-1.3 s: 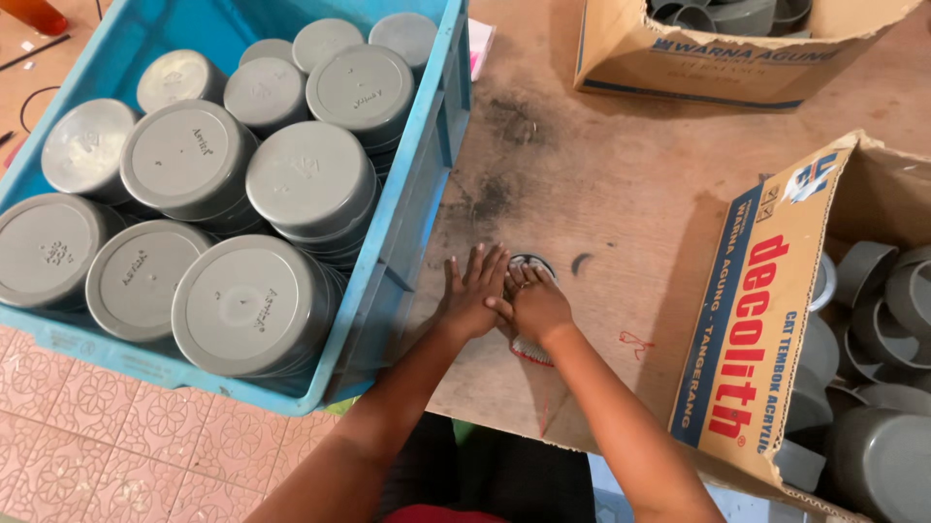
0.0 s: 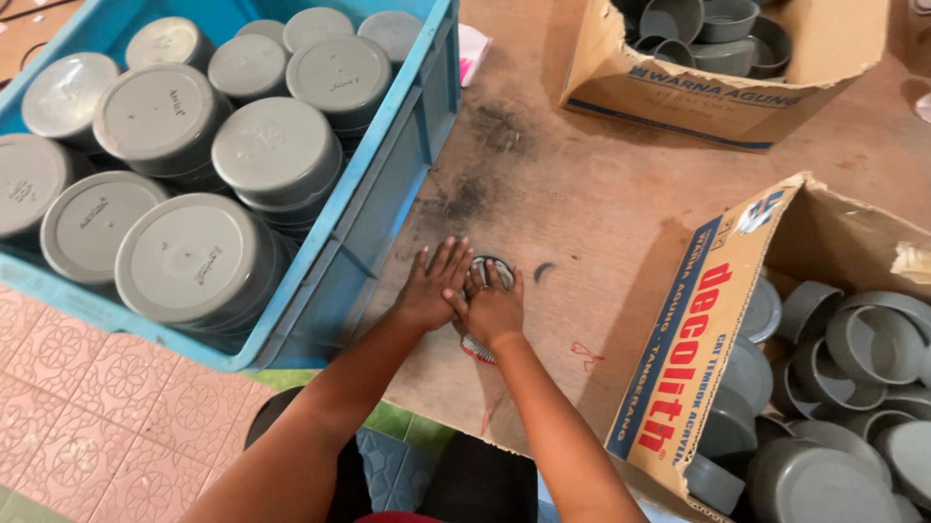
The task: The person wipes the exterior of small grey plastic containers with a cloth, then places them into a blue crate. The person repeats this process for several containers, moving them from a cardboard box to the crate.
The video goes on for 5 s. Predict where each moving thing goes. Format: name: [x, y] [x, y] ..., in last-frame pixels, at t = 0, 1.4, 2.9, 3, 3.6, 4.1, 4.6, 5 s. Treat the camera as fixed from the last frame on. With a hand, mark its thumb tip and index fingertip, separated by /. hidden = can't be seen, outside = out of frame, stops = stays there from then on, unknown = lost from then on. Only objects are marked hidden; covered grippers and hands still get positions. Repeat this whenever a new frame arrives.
left hand: [457, 302]/[470, 252] [473, 303]/[474, 250] [460, 319]/[469, 260] stops
right hand: [447, 294]/[464, 278] [469, 282]/[473, 281] [457, 290]/[467, 281] [457, 291]/[466, 284] stops

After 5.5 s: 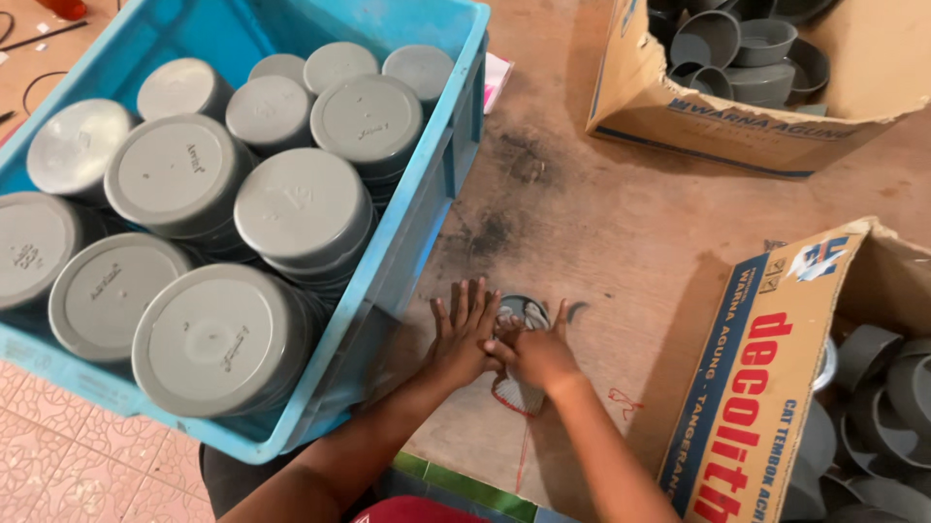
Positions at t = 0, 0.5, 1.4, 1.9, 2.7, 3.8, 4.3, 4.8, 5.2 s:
grey knit cloth with red trim: [521, 362] [519, 365] [517, 373] [517, 370] [514, 380] stops
left hand: [498, 361]/[496, 292] [501, 359]/[497, 291] [496, 353]/[502, 287] [496, 350]/[500, 287] [500, 330]/[503, 288] [498, 334]/[506, 286] [496, 339]/[505, 289] [496, 331]/[503, 288] [509, 346]/[505, 289]
right hand: [484, 343]/[497, 331] [486, 338]/[505, 314] [489, 338]/[502, 332] [484, 337]/[510, 312] [479, 343]/[498, 346] [471, 349]/[499, 331] [473, 342]/[502, 347] [500, 331]/[519, 313] [483, 338]/[506, 312]

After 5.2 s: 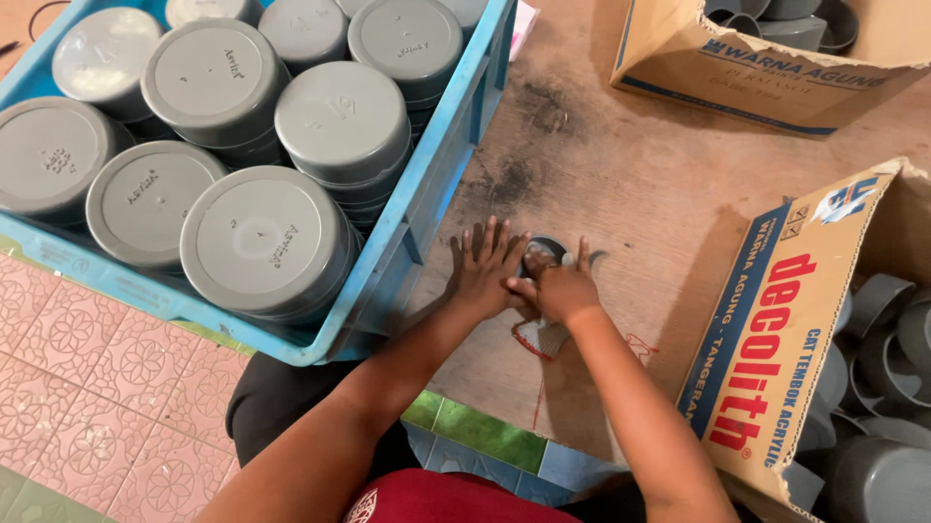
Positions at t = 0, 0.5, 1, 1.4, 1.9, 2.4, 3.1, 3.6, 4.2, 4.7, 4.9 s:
grey knit cloth with red trim: [541, 320] [537, 316] [541, 313] [540, 318] [549, 322] [562, 314] [579, 302] [593, 304] [606, 295] stops
left hand: [530, 291]/[529, 234] [522, 289]/[526, 233] [517, 294]/[527, 233] [515, 292]/[529, 233] [536, 300]/[529, 232] [540, 303]/[526, 234] [539, 300]/[526, 233] [539, 301]/[526, 236] [532, 311]/[537, 233] [518, 310]/[548, 233] [535, 320]/[549, 236]
right hand: [507, 280]/[527, 259] [495, 283]/[517, 264] [504, 277]/[530, 255] [501, 286]/[520, 266] [527, 283]/[541, 265] [540, 283]/[562, 244] [541, 300]/[555, 254] [575, 290]/[587, 255] [532, 318]/[556, 229] [562, 257]/[600, 220] [567, 230]/[559, 230]

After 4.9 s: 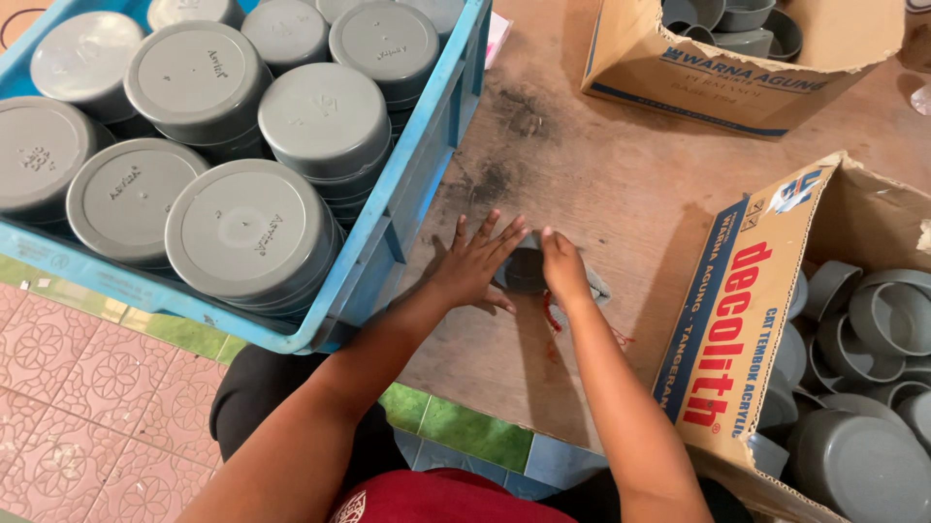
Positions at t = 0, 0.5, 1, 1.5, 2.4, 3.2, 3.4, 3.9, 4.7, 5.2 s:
small round grey plastic container: [524, 269] [507, 280] [502, 277] [503, 276] [495, 273] stops
grey knit cloth with red trim: [588, 288] [588, 288] [588, 288] [596, 289] [559, 287] [556, 295] [560, 289] stops
left hand: [515, 313]/[526, 231] [510, 337]/[496, 255] [498, 348]/[492, 278] [497, 327]/[496, 277] [497, 334]/[495, 281] [499, 301]/[496, 254] [494, 297]/[495, 252] stops
right hand: [543, 227]/[536, 228] [499, 288]/[506, 261] [490, 305]/[493, 291] [563, 272]/[581, 261] [489, 277]/[501, 247] [487, 311]/[527, 260] [484, 289]/[528, 241] [485, 287]/[528, 238] [482, 279]/[525, 230] [480, 284]/[522, 233]

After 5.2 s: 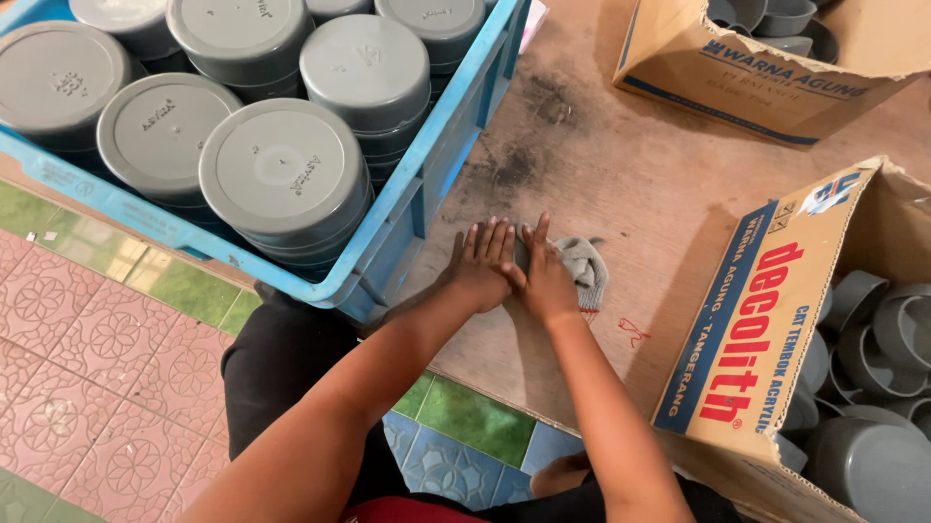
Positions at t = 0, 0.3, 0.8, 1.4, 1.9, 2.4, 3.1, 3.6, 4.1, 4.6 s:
left hand: [516, 279]/[510, 230] [512, 277]/[510, 231] [515, 280]/[512, 231] [517, 286]/[516, 226] [510, 287]/[504, 222] [524, 298]/[503, 223] [514, 277]/[510, 225] [512, 289]/[518, 225] stops
right hand: [499, 265]/[546, 217] [500, 263]/[534, 223] [499, 255]/[549, 210] [504, 263]/[557, 221] [503, 264]/[549, 217] [512, 302]/[554, 251] [505, 296]/[545, 243] [499, 284]/[547, 236] [493, 282]/[543, 233] [508, 280]/[543, 241]

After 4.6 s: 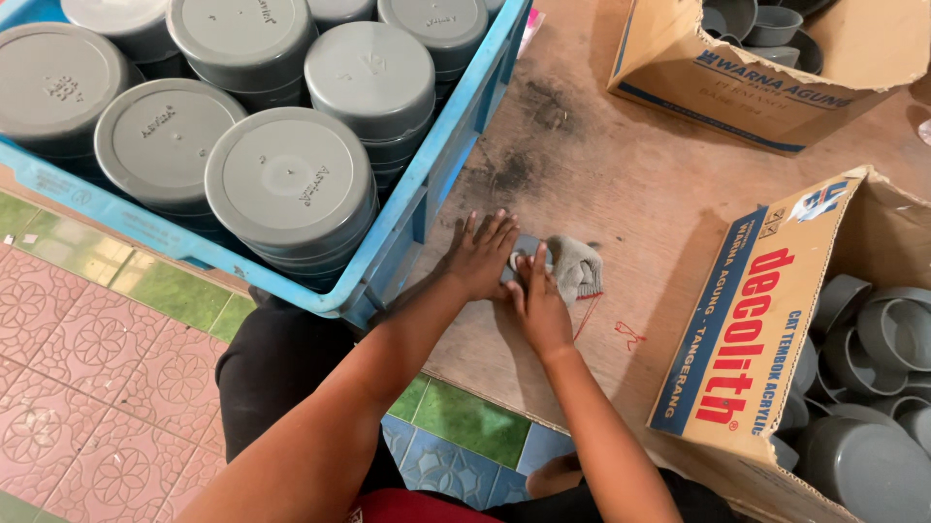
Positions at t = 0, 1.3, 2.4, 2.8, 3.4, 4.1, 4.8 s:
left hand: [507, 291]/[516, 229] [509, 291]/[518, 228] [507, 297]/[529, 230] [514, 281]/[507, 227] [511, 274]/[503, 218] [506, 289]/[516, 226] [507, 267]/[502, 235]
right hand: [508, 282]/[543, 244] [486, 305]/[518, 253] [500, 273]/[525, 241] [495, 289]/[518, 258] [499, 255]/[521, 225] [497, 281]/[528, 247] [493, 295]/[520, 264]

